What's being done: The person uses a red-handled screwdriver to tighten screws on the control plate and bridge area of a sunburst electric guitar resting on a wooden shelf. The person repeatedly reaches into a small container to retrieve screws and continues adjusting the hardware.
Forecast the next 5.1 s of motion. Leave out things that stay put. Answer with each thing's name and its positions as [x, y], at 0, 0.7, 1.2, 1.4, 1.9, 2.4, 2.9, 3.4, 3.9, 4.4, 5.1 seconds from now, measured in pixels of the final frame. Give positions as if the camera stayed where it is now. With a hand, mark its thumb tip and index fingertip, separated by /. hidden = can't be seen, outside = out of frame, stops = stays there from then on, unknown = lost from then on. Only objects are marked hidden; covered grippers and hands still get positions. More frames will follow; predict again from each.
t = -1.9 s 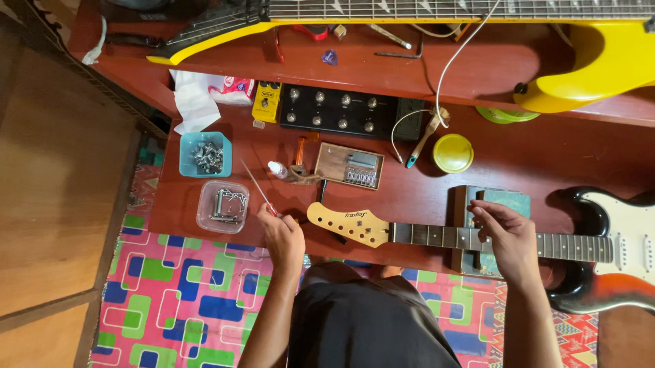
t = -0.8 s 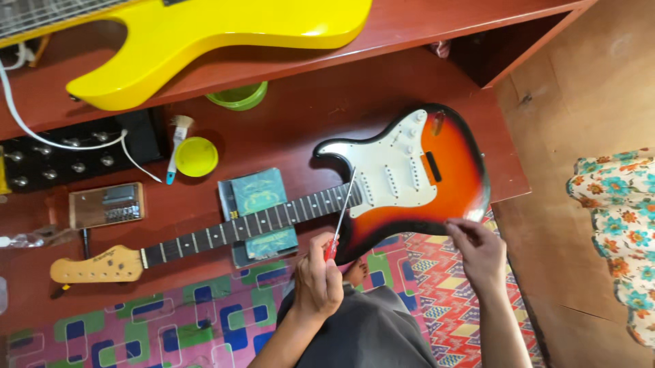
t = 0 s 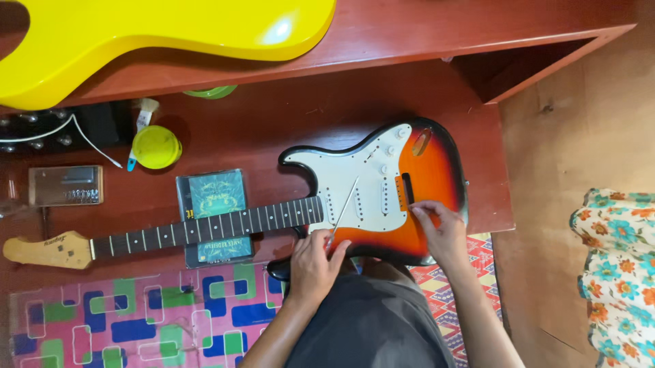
red-handled screwdriver: [339, 220] [311, 227] [310, 224] [310, 227] [312, 228] [312, 228] [309, 231] [310, 231] [312, 233] [316, 238] [471, 222]
left hand: [347, 245]/[330, 237] [318, 236]/[313, 229] [316, 234]/[313, 228] [315, 235]/[313, 229] [315, 237]/[315, 232] [313, 237]/[311, 228] [312, 237]/[308, 230] [313, 237]/[309, 231] [313, 236]/[309, 231] [322, 244]/[315, 239] [401, 233]/[397, 222]
right hand: [417, 209]/[414, 208] [411, 211]/[408, 209] [419, 209]/[413, 206] [417, 212]/[412, 208] [416, 213]/[410, 209] [414, 211]/[410, 205] [412, 210]/[408, 205] [405, 216]/[403, 212] [404, 217]/[404, 215] [429, 215]/[422, 206] [473, 216]/[455, 223]

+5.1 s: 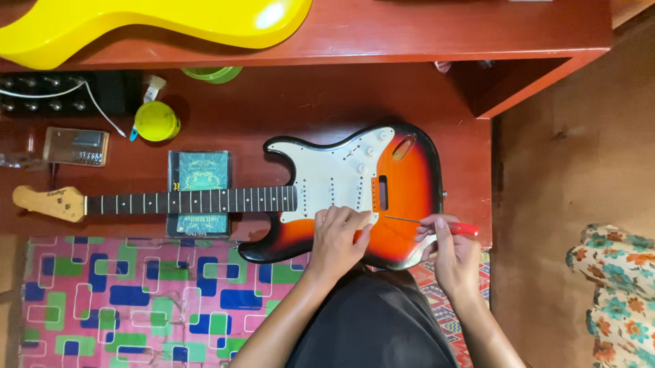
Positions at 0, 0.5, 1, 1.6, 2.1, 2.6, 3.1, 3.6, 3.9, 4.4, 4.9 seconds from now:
red-handled screwdriver: [440, 225] [420, 217] [419, 218] [417, 215] [417, 218] [412, 214] [407, 217] [404, 208] [401, 202] stops
left hand: [370, 227]/[369, 215] [371, 218]/[371, 216] [369, 217]/[371, 218] [368, 216]/[371, 217] [368, 216]/[372, 217] [368, 216]/[371, 216] [415, 214]/[417, 212] [410, 217]/[415, 205] [402, 208]/[409, 196] [404, 213]/[406, 197] [403, 207]/[406, 198]
right hand: [442, 219]/[425, 224] [424, 211]/[409, 219] [422, 210]/[408, 218] [418, 209]/[407, 217] [417, 210]/[406, 218] [412, 208]/[402, 216] [407, 216]/[405, 222] [410, 217]/[409, 213] [397, 209]/[404, 208] [397, 206]/[401, 200] [397, 216]/[395, 210]

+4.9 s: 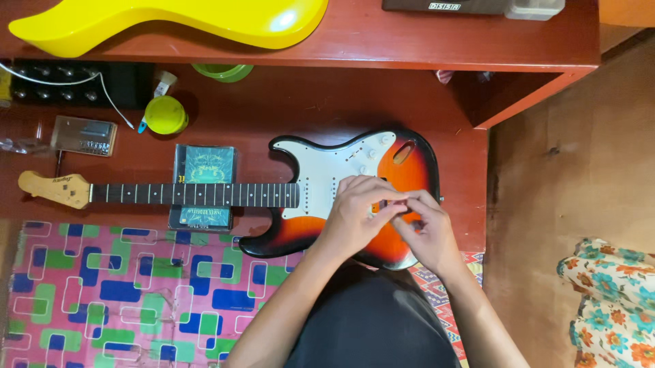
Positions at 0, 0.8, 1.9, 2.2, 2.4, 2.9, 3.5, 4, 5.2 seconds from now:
red-handled screwdriver: [396, 204] [402, 208] [179, 194] [134, 193] [136, 192] [194, 175] [244, 158] [250, 147] [285, 139]
left hand: [401, 207]/[404, 199] [406, 214]/[408, 199] [175, 201]/[192, 187] [134, 198]/[144, 183] [135, 194]/[147, 182] [193, 177]/[205, 168] [261, 153]/[261, 145] [268, 141]/[267, 140] [271, 146]/[274, 139]
right hand: [395, 217]/[393, 211] [406, 217]/[401, 207] [201, 217]/[200, 205] [202, 167]/[201, 160] [214, 162]/[215, 165] [283, 147]/[284, 144] [274, 142]/[276, 142] [276, 141]/[278, 141] [291, 133]/[286, 141]

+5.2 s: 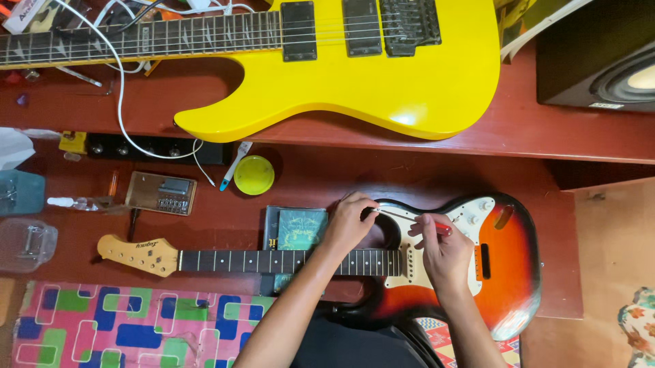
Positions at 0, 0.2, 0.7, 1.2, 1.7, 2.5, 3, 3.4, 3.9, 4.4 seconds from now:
red-handled screwdriver: [420, 221] [416, 219] [412, 218] [412, 219] [412, 219] [412, 217] [402, 210] [406, 213] [403, 204] [416, 205]
left hand: [374, 213]/[378, 206] [373, 210]/[378, 208] [373, 210]/[376, 209] [372, 210]/[376, 208] [372, 211]/[376, 207] [372, 211]/[376, 208] [371, 210]/[376, 208] [412, 221]/[413, 205] [410, 209]/[414, 193] [387, 207]/[397, 192]
right hand: [429, 216]/[418, 221] [424, 215]/[413, 219] [416, 214]/[409, 219] [417, 213]/[409, 218] [416, 213]/[408, 218] [416, 208]/[409, 215] [401, 203]/[399, 206] [403, 209]/[403, 216] [405, 207]/[406, 212] [416, 206]/[415, 198]

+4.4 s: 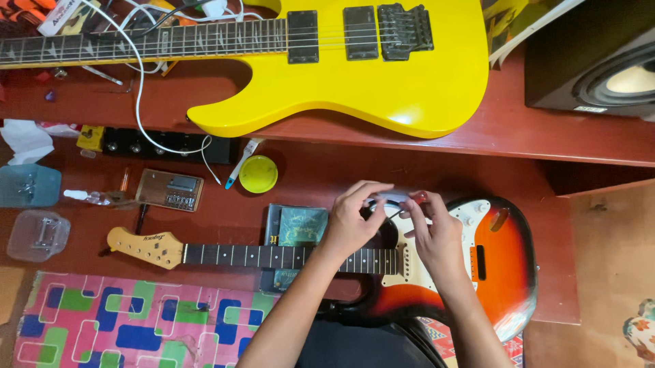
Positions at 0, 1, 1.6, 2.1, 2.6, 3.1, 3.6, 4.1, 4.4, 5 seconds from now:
red-handled screwdriver: [411, 202] [400, 209] [401, 210] [396, 217] [397, 206] [407, 208] [404, 198] [402, 191] [400, 196] [295, 270]
sunburst electric guitar: [388, 262] [388, 262] [388, 262] [388, 262] [388, 262] [388, 262] [388, 262] [388, 262] [388, 262] [374, 261]
left hand: [384, 203]/[393, 189] [370, 214]/[372, 211] [371, 213]/[372, 211] [385, 215]/[389, 199] [412, 208]/[409, 201] [418, 209]/[419, 200] [417, 203]/[417, 192] [407, 195]/[413, 180] [413, 196]/[418, 180] [332, 276]/[333, 246]
right hand: [412, 203]/[411, 196] [412, 211]/[411, 205] [413, 212]/[412, 206] [392, 222]/[410, 228] [401, 211]/[401, 207] [403, 207]/[414, 210] [407, 204]/[406, 206] [398, 207]/[399, 193] [403, 196]/[406, 203] [355, 273]/[372, 248]

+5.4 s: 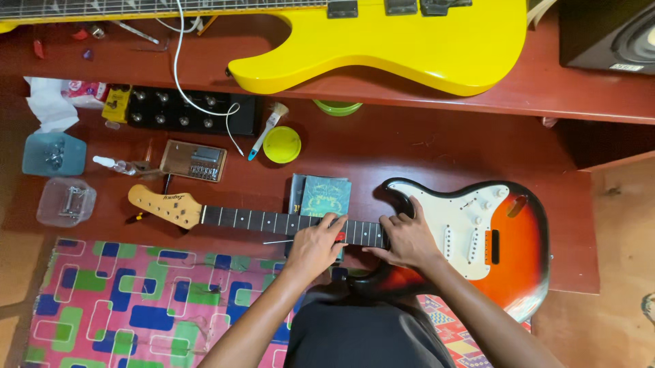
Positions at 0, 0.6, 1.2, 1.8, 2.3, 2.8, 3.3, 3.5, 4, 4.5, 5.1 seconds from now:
red-handled screwdriver: [315, 239] [317, 243] [440, 205] [427, 183] [425, 185] [426, 183] [426, 181] [421, 183] [418, 177] [422, 175] [355, 199]
sunburst electric guitar: [384, 236] [383, 239] [404, 235] stops
left hand: [342, 247]/[345, 221] [352, 256]/[346, 222] [389, 204]/[399, 193] [388, 194]/[391, 190] [388, 194]/[392, 189] [388, 194]/[392, 189] [387, 192]/[392, 187] [383, 184]/[397, 175] [430, 177]/[433, 167] [429, 177]/[430, 167] [361, 204]/[363, 193]
right hand: [368, 249]/[385, 226] [367, 256]/[381, 219] [443, 203]/[438, 200] [436, 180]/[432, 179] [432, 182]/[430, 180] [432, 179]/[429, 177] [430, 179]/[428, 178] [414, 183]/[424, 185] [422, 185]/[414, 185] [423, 180]/[425, 182] [366, 221]/[360, 217]

